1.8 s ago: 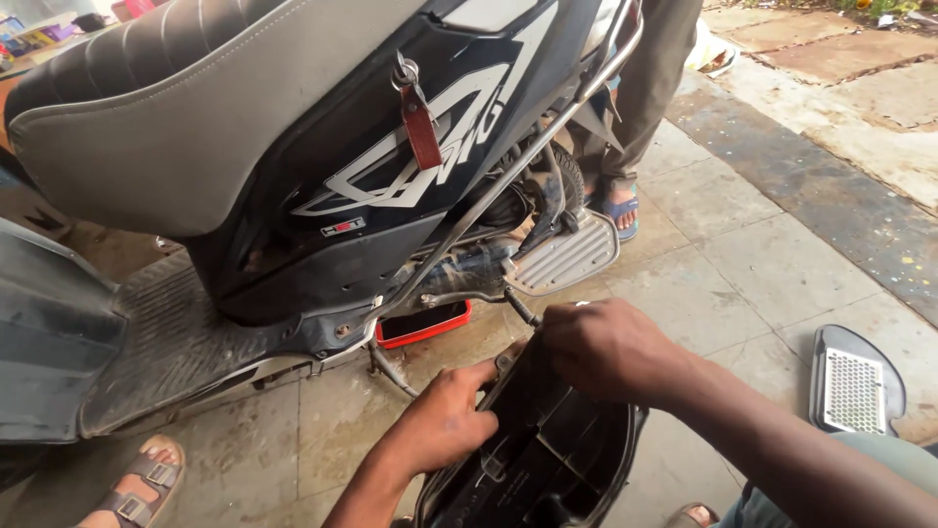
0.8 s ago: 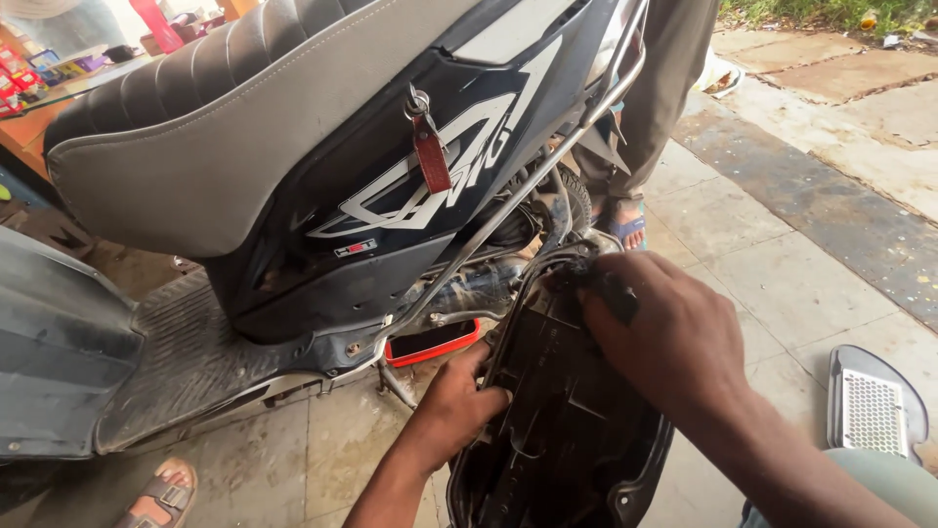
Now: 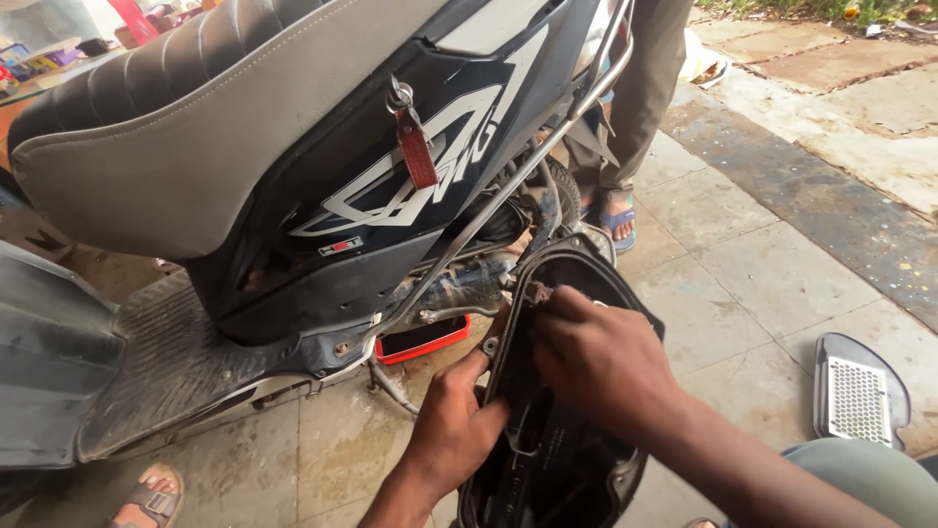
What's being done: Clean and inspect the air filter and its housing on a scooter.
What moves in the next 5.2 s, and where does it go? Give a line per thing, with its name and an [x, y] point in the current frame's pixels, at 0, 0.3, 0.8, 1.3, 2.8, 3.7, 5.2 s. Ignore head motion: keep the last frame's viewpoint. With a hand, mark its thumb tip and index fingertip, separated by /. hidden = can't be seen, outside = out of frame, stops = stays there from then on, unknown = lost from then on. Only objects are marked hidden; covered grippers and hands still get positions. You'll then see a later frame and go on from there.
black plastic air filter cover: [561, 408] [564, 373] [558, 378] [544, 380] [557, 368] [550, 366] [493, 291]
dark frayed cleaning rag: [542, 298] [545, 409] [565, 290] [550, 273] [534, 358] hidden [457, 440]
left hand: [506, 400]/[515, 376] [529, 370]/[525, 340] [507, 384]/[514, 323] [491, 393]/[495, 363] [499, 361]/[500, 339] [470, 338]/[485, 365] [419, 359]/[432, 371]
right hand: [540, 345]/[545, 336] [580, 414]/[564, 398] [566, 351]/[564, 342] [555, 315]/[560, 288] [552, 398]/[530, 374] [524, 452]/[484, 427] [455, 446]/[438, 396]

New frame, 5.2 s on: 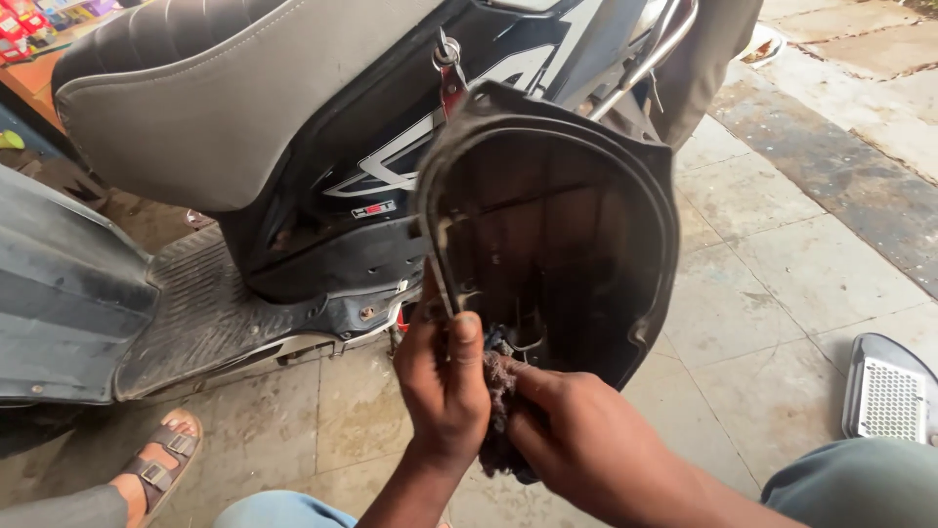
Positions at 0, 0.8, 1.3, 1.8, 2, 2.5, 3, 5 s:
black plastic air filter cover: [550, 257] [495, 253] [513, 251] [507, 235] [525, 248] [483, 245] [528, 257] [639, 247]
dark frayed cleaning rag: [501, 403] [685, 416] [530, 365] [529, 408] [500, 419] [557, 342] [526, 374] hidden
left hand: [470, 320]/[479, 333] [427, 289]/[423, 254] [431, 295]/[426, 267] [429, 278]/[441, 286] [438, 279]/[432, 252] [418, 279]/[394, 238] [467, 299]/[456, 271] [576, 281]/[564, 212]
right hand: [499, 409]/[486, 358] [709, 419]/[659, 390] [547, 390]/[540, 374] [553, 443]/[533, 391] [498, 468]/[487, 405] [574, 391]/[577, 362] [509, 426]/[498, 389] [539, 344]/[540, 340]

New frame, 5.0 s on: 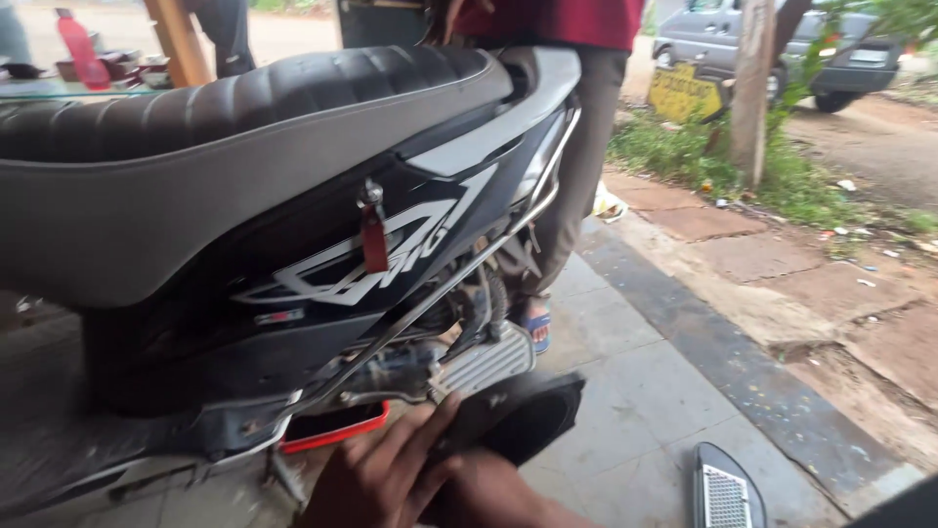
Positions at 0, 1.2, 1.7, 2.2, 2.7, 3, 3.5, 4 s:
black plastic air filter cover: [506, 425] [484, 411] [377, 336] [336, 329] [347, 334] [248, 326] [238, 338] [237, 382]
dark frayed cleaning rag: hidden [436, 474] outside outside [354, 490] [472, 439] [397, 442] [416, 408]
left hand: [452, 458]/[442, 391] [364, 431]/[359, 395] [262, 389]/[247, 374] [253, 371]/[263, 396] [273, 365]/[288, 396] [174, 348]/[200, 378] [174, 357]/[236, 346] [180, 366]/[257, 352]
right hand: [414, 523]/[416, 517] [428, 482]/[459, 435] outside/[369, 527] outside outside/[344, 520] [471, 459]/[460, 440] [423, 477]/[403, 415] [437, 446]/[411, 425]

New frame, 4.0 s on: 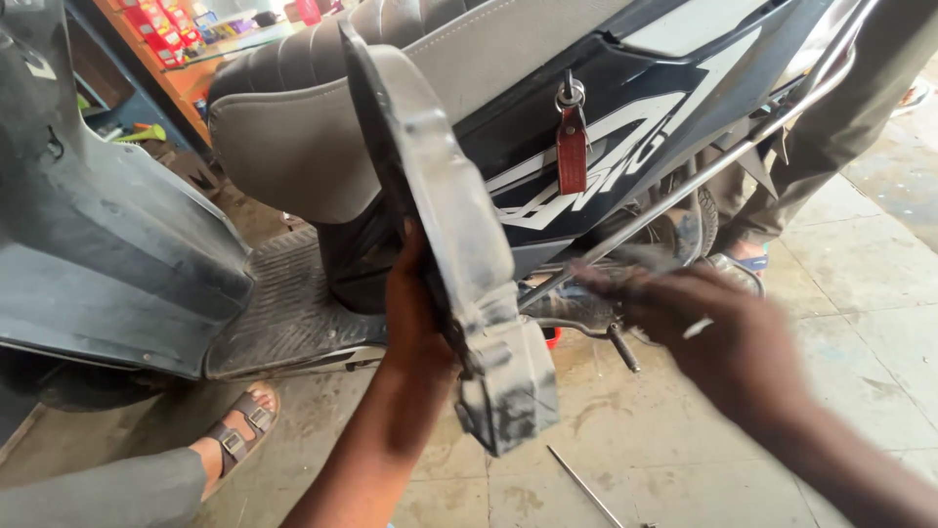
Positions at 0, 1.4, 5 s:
black plastic air filter cover: [451, 242] [462, 263] hidden
dark frayed cleaning rag: [623, 286] [633, 321] [585, 372]
left hand: [409, 224]/[466, 217] [383, 280]/[463, 248] unknown
right hand: [644, 327]/[617, 301] [654, 347]/[659, 305] [601, 430]/[585, 363]

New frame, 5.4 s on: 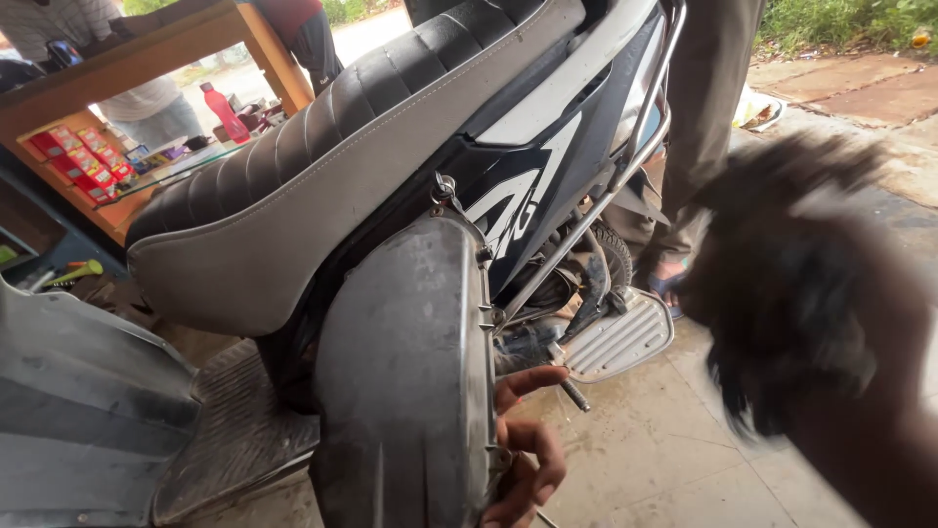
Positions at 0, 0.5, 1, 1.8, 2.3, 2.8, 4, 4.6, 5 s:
black plastic air filter cover: [407, 381] [413, 432] [385, 397] [526, 413] [524, 402] [566, 396] [566, 417] [566, 409] [534, 367]
dark frayed cleaning rag: [777, 279] [508, 401] [469, 523] [459, 414] [454, 482] [486, 461] [533, 379] [512, 355] [498, 377]
left hand: [482, 402]/[567, 383] [464, 458]/[549, 412] [471, 455]/[515, 409] [518, 465]/[532, 438] [534, 468]/[543, 447] [566, 424]/[570, 405] [540, 423]/[550, 419] [537, 417]/[543, 420] [455, 363]/[495, 372]
right hand: [770, 264]/[724, 270] [532, 402]/[508, 352] [500, 523]/[464, 482] [487, 456]/[454, 421] outside/[430, 525] [496, 498]/[480, 477] [535, 403]/[545, 387] [531, 352]/[562, 347] [537, 416]/[500, 355]

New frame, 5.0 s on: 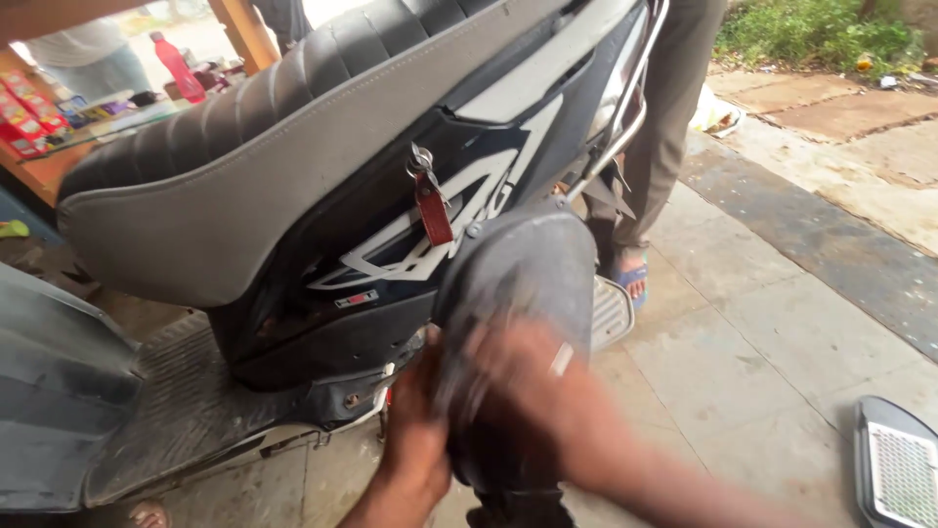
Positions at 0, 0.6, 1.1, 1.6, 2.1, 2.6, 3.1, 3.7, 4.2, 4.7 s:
black plastic air filter cover: [513, 345] [468, 309] [457, 313] [410, 318] [444, 355] [461, 366] [467, 385] [494, 360] [487, 410] [504, 423]
dark frayed cleaning rag: [481, 352] [473, 354] [558, 247] [608, 262] [536, 346] [530, 354] [513, 376] [465, 444] [515, 392] [459, 370]
left hand: [433, 339]/[473, 349] [373, 308]/[434, 301] [356, 320]/[417, 303] [328, 332]/[372, 309] [397, 336]/[426, 333] [383, 317]/[423, 316] [375, 317]/[414, 293] [390, 358]/[393, 292] [362, 345]/[392, 301] [387, 358]/[426, 305]
right hand: [517, 391]/[485, 329] [506, 404]/[479, 360] [553, 301]/[552, 248] [618, 259]/[596, 263] [501, 407]/[489, 359] [499, 410]/[485, 367] [487, 426]/[478, 394] [498, 469]/[480, 420] [537, 390]/[546, 381] [467, 392]/[487, 364]

